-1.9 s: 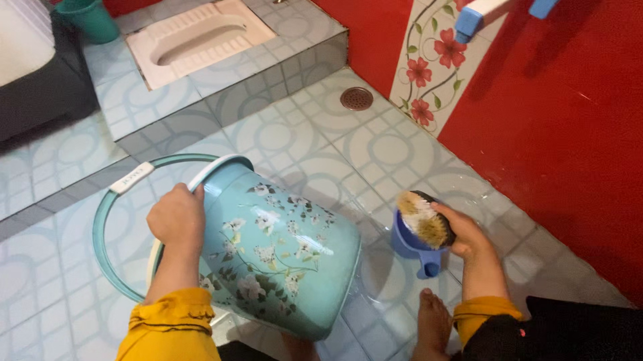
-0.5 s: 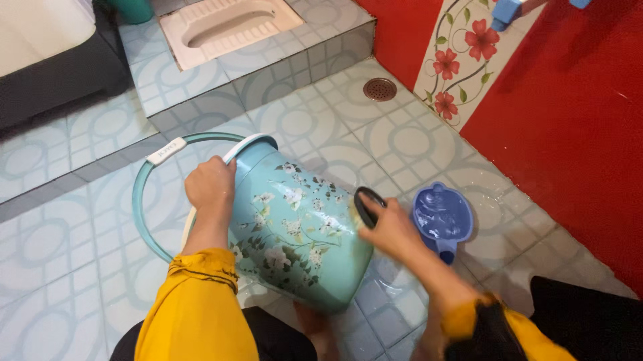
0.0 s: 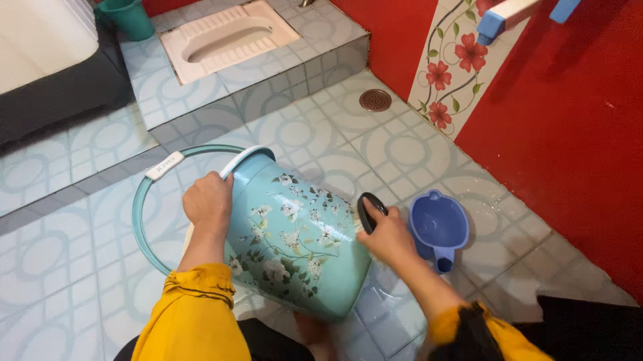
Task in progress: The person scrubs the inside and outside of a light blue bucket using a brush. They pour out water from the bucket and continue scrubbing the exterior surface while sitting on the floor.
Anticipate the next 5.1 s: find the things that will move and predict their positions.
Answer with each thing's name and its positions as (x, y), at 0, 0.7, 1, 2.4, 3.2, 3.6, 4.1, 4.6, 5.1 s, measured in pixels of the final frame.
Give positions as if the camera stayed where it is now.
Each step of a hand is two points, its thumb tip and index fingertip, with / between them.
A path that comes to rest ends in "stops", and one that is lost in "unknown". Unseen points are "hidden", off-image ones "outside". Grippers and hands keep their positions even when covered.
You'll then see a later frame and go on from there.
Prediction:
black scrub brush: (370, 214) (348, 252) (382, 225) (378, 224) (336, 218) (334, 208) (343, 200) (362, 204) (342, 219)
right hand: (359, 238)/(364, 200) (349, 281)/(338, 234) (373, 253)/(378, 213) (371, 248)/(371, 209) (328, 252)/(330, 207) (325, 234)/(329, 194) (335, 225)/(338, 189) (351, 223)/(358, 192) (333, 241)/(339, 205)

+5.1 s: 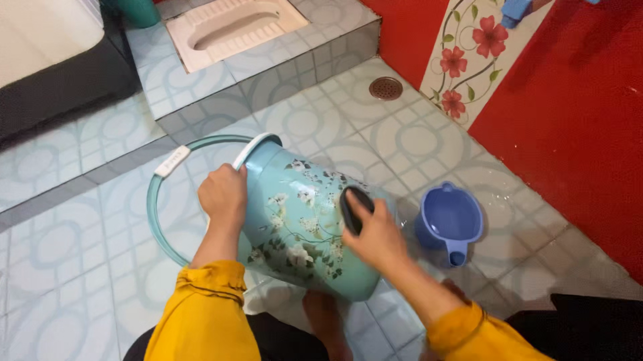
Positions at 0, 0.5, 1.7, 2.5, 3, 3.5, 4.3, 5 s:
light blue floral bucket: (299, 218) (303, 220) (305, 227) (302, 221) (301, 221) (301, 218) (299, 230) (302, 232)
black scrub brush: (355, 210) (347, 233) (390, 212) (361, 289) (388, 270) (364, 274) (385, 223) (387, 201)
left hand: (245, 169)/(231, 181) (237, 175)/(224, 187) (261, 162)/(244, 169) (247, 168)/(232, 177) (247, 165)/(227, 179) (247, 164)/(226, 179) (257, 165)/(238, 180) (260, 160)/(242, 171)
right hand: (345, 232)/(351, 196) (348, 262)/(335, 218) (379, 227)/(383, 200) (369, 315)/(351, 287) (383, 291)/(383, 255) (366, 302)/(353, 265) (377, 249)/(377, 211) (374, 223)/(380, 194)

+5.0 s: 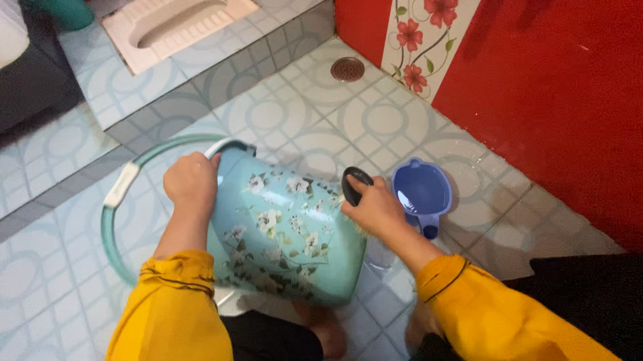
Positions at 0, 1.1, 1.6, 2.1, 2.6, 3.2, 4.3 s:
black scrub brush: (357, 187) (354, 231) (352, 288) (356, 275) (371, 202) (342, 246) (358, 182)
left hand: (220, 157)/(202, 171) (228, 154)/(211, 162) (224, 154)/(209, 162) (228, 150)/(217, 159) (231, 153)/(216, 162) (232, 150)/(216, 160) (224, 157)/(207, 172)
right hand: (345, 210)/(349, 180) (350, 261)/(360, 217) (362, 315)/(336, 287) (361, 305)/(341, 266) (362, 224)/(364, 187) (336, 269)/(327, 228) (340, 181)/(348, 160)

